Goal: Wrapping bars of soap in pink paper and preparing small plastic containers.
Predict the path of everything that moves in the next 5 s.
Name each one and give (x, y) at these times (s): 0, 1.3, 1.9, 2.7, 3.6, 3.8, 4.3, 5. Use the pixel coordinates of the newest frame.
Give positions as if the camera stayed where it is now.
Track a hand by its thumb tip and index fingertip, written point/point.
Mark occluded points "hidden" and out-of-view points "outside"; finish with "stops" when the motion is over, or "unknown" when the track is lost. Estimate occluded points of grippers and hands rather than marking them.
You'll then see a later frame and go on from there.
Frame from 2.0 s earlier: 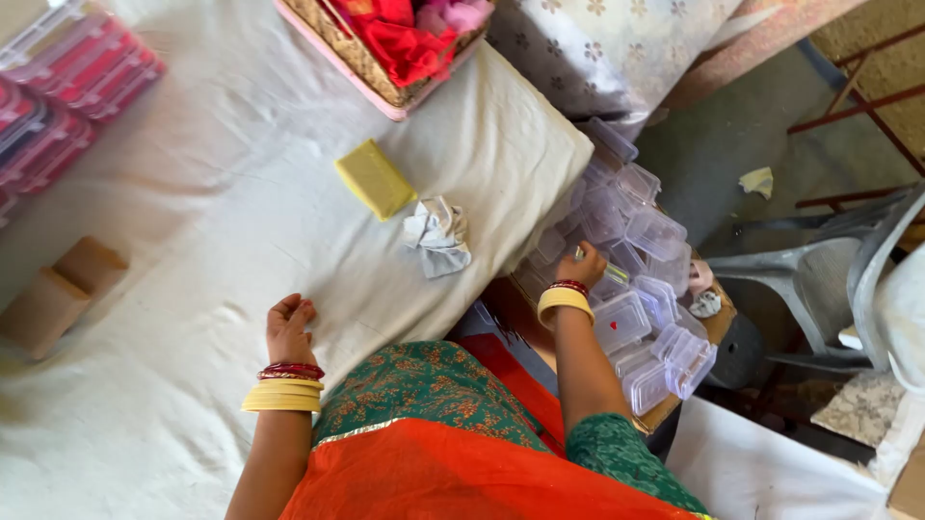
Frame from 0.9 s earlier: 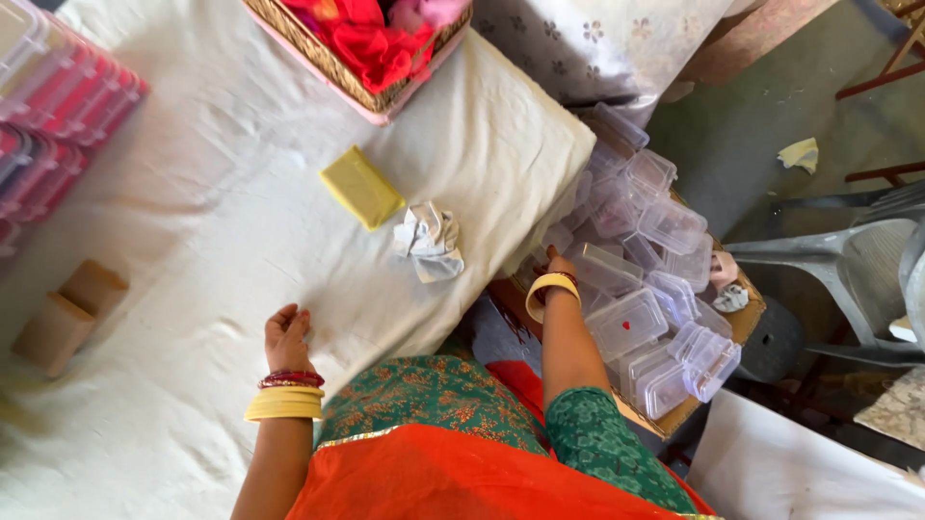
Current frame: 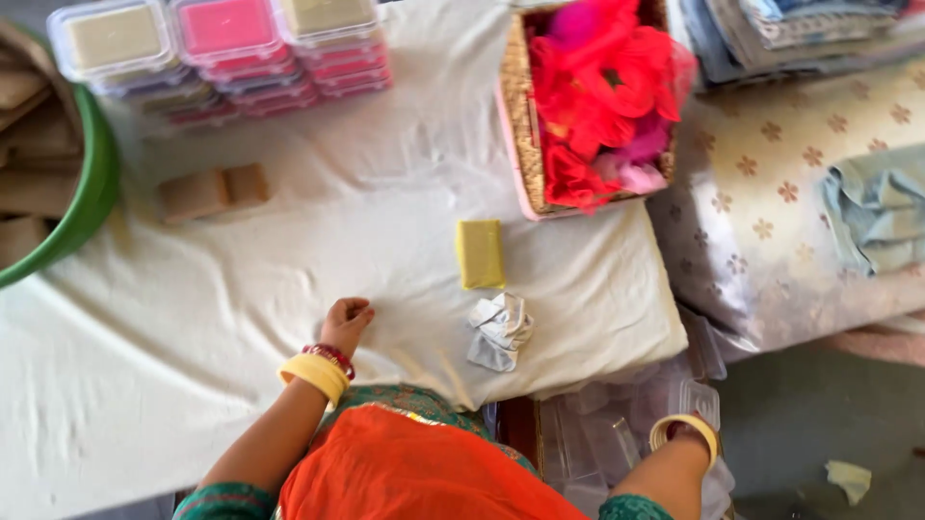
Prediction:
clear plastic container with hinged lid: (695, 403) (285, 315) (316, 316) (317, 342) (305, 346) (327, 330) (284, 365) (284, 306)
small white wiping cloth: (499, 331) (499, 331) (460, 353) hidden hidden (285, 339) (327, 330) (389, 317)
left hand: (368, 311)/(363, 304) (295, 283)/(338, 259) (287, 292)/(356, 271) (237, 334)/(298, 270) (219, 325)/(281, 261) (279, 292)/(338, 267) (190, 367)/(240, 272) (211, 312)/(230, 249)
right hand: (694, 435)/(705, 435) (257, 428)/(254, 380) (467, 349)/(468, 331) (298, 323)/(283, 299) (284, 370)/(273, 369) (286, 352)/(283, 356) (259, 364)/(263, 353) (388, 330)/(401, 297)

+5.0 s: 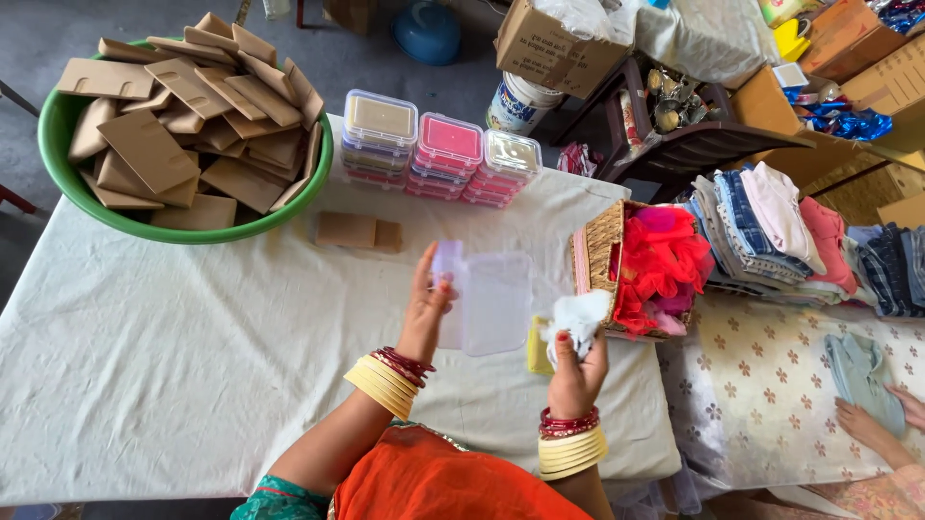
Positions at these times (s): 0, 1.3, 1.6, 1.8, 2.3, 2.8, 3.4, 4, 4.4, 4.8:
clear plastic container with hinged lid: (480, 299) (495, 328) (484, 275) (497, 285) (490, 304) (479, 288) (467, 272) (492, 308) (478, 284) (504, 341)
small white wiping cloth: (577, 319) (533, 266) (470, 333) (502, 304) (506, 319) (490, 318) (480, 312) (532, 297) (455, 332) (559, 290)
left hand: (439, 283)/(440, 251) (477, 311)/(498, 287) (466, 292)/(462, 252) (502, 320)/(489, 263) (510, 360)/(459, 252) (451, 320)/(484, 263) (439, 295)/(485, 276) (453, 304)/(497, 277) (469, 325)/(482, 296) (482, 319)/(511, 307)
right hand: (563, 332)/(574, 313) (527, 297)/(541, 257) (488, 339)/(493, 300) (515, 309)/(526, 266) (519, 335)/(523, 288) (485, 341)/(499, 285) (477, 337)/(485, 291) (532, 307)/(534, 273) (460, 341)/(453, 300) (586, 262)/(572, 282)

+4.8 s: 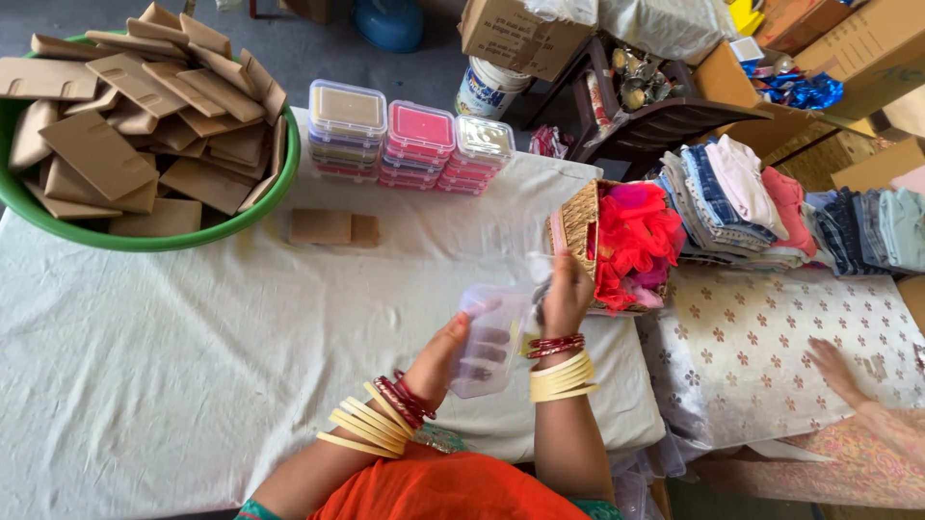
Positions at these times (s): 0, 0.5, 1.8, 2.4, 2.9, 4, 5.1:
clear plastic container with hinged lid: (488, 338) (456, 308) (477, 328) (477, 325) (465, 327) (473, 339) (461, 332)
small white wiping cloth: (541, 283) (462, 303) (511, 303) (512, 319) (492, 329) (499, 317) (474, 336)
left hand: (465, 318)/(494, 304) (431, 290)/(467, 292) (460, 295)/(482, 299) (469, 314)/(476, 294) (446, 295)/(448, 262) (453, 283)/(476, 274) (449, 281)/(469, 276)
right hand: (566, 253)/(554, 275) (471, 336)/(463, 315) (513, 305)/(515, 293) (517, 323)/(501, 296) (501, 357)/(501, 327) (504, 327)/(506, 315) (488, 347)/(490, 340)

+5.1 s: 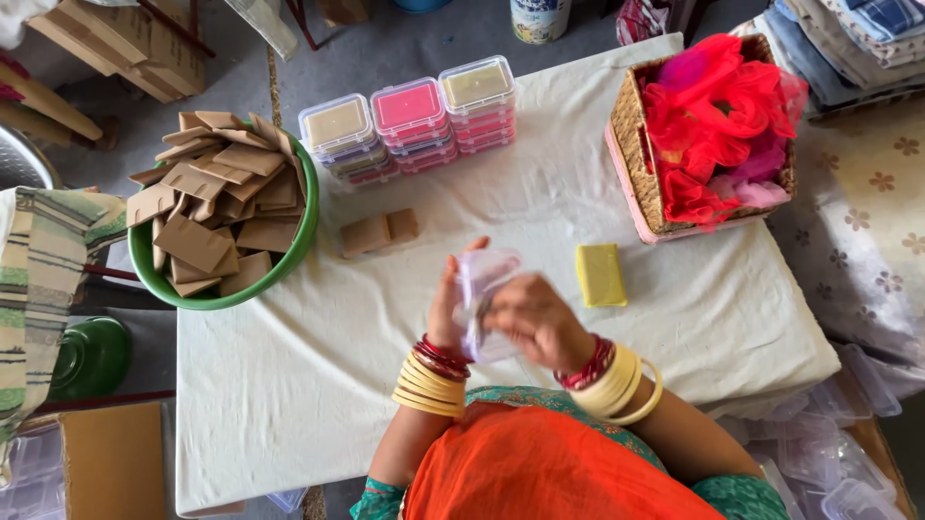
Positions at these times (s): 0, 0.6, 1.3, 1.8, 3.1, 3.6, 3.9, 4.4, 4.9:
clear plastic container with hinged lid: (487, 303) (480, 304) (481, 292) (472, 305) (503, 326) (506, 310) (484, 308) (470, 299) (457, 282)
small white wiping cloth: (476, 313) (503, 317) (474, 333) (483, 348) (553, 295) (478, 339) (495, 297) (485, 319) (520, 282)
left hand: (449, 260)/(489, 240) (434, 258)/(477, 238) (437, 256)/(476, 233) (419, 270)/(463, 243) (452, 291)/(484, 287) (475, 280)/(508, 277) (431, 275)/(476, 256) (418, 269)/(456, 240) (418, 267)/(415, 250)
right hand: (497, 319)/(493, 313) (513, 331)/(507, 325) (495, 332)/(491, 329) (501, 353)/(500, 349) (567, 296)/(564, 288) (498, 352)/(495, 343) (518, 306)/(514, 299) (500, 335)/(498, 330) (542, 295)/(534, 288)

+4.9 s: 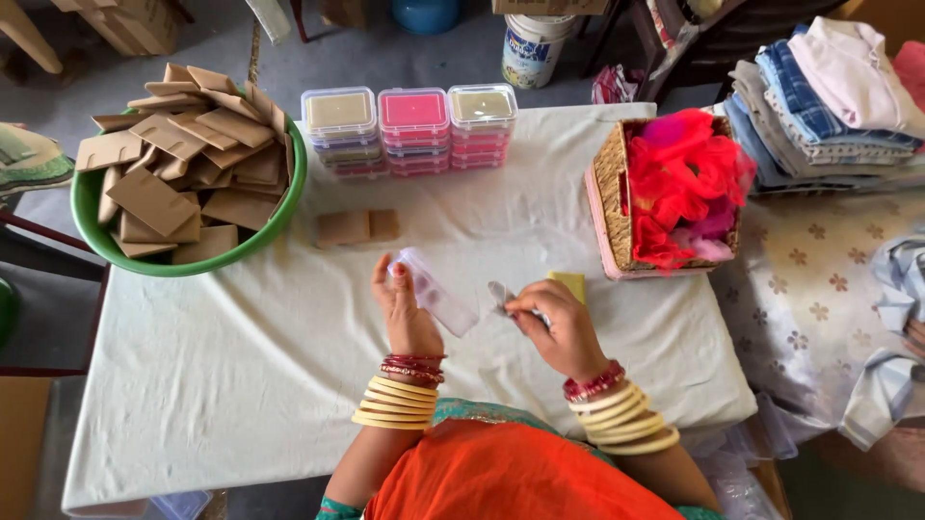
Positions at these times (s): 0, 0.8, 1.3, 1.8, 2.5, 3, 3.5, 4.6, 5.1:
clear plastic container with hinged lid: (435, 292) (478, 332) (447, 299) (454, 297) (454, 281) (451, 320) (437, 296) (447, 288) (445, 286)
small white wiping cloth: (500, 299) (477, 287) (455, 353) (479, 362) (512, 375) (483, 276) (476, 296) (444, 308) (453, 348)
left hand: (401, 271)/(396, 254) (461, 300)/(478, 269) (430, 291)/(440, 242) (455, 295)/(433, 242) (423, 298)/(398, 228) (417, 319)/(458, 268) (394, 315)/(430, 249) (420, 331)/(416, 243) (422, 307)/(414, 250)
right hand: (519, 315)/(513, 307) (486, 299)/(486, 290) (459, 361)/(460, 356) (467, 306)/(464, 300) (513, 370)/(508, 370) (495, 289)/(491, 282) (487, 317)/(479, 309) (455, 328)/(446, 310) (448, 361)/(451, 345)

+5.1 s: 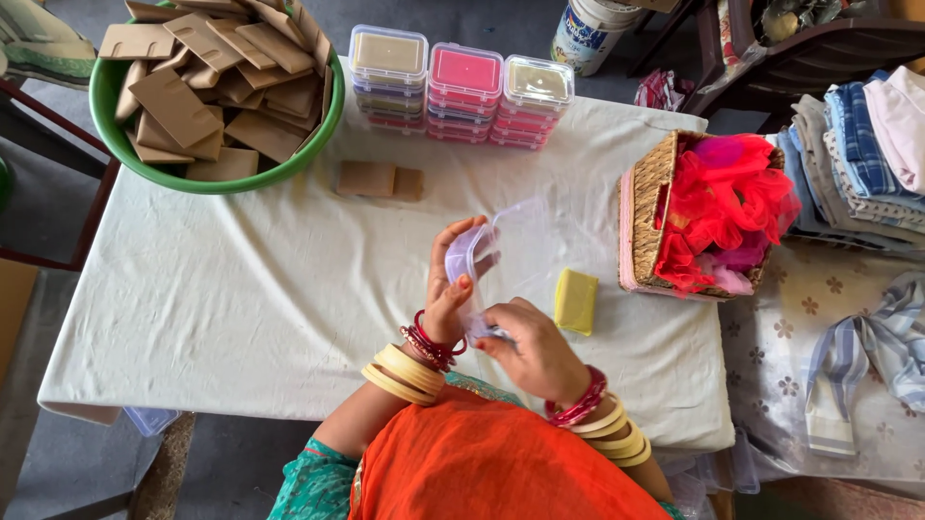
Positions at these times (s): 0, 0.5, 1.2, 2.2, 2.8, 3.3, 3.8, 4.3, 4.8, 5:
clear plastic container with hinged lid: (494, 267) (513, 270) (525, 268) (533, 259) (514, 264) (518, 266) (487, 234) (485, 234) (489, 223) (466, 205)
small white wiping cloth: (484, 331) (593, 270) (496, 313) (493, 279) (561, 255) (569, 228) (544, 225) (530, 243) (497, 268) (492, 314)
left hand: (468, 285)/(467, 223) (510, 304)/(504, 279) (524, 330)/(526, 262) (457, 271)/(522, 262) (485, 269)/(504, 245) (527, 304)/(536, 249) (465, 269)/(475, 210) (449, 266)/(473, 209) (454, 257)/(480, 202) (460, 248)/(461, 189)
right hand: (477, 343)/(482, 327) (603, 263)/(601, 248) (509, 332)/(499, 321) (501, 306)/(488, 292) (574, 251)/(568, 228) (577, 256)/(585, 218) (559, 245)/(561, 226) (544, 255)/(544, 237) (523, 286)/(518, 271) (497, 333)/(486, 324)

